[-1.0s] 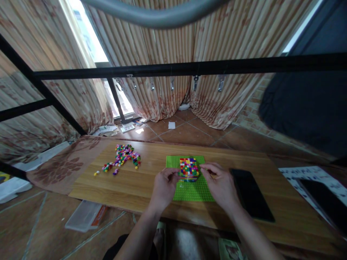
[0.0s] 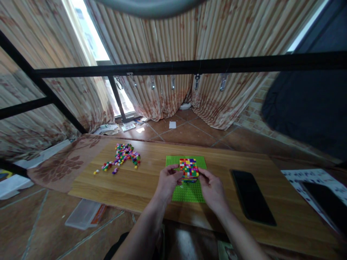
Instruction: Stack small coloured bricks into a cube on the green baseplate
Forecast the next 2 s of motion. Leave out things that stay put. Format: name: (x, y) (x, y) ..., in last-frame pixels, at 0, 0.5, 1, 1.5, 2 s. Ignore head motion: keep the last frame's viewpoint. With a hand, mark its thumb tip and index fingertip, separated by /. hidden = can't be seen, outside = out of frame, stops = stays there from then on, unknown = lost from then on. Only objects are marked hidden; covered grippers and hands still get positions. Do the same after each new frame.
left hand: (185, 171)/(179, 167) (184, 169)/(179, 167) (164, 164)/(164, 167) (146, 187)/(149, 185) outside
right hand: (200, 175)/(195, 169) (204, 170)/(200, 164) (168, 157)/(174, 148) (176, 148)/(175, 141) (178, 178)/(181, 150)

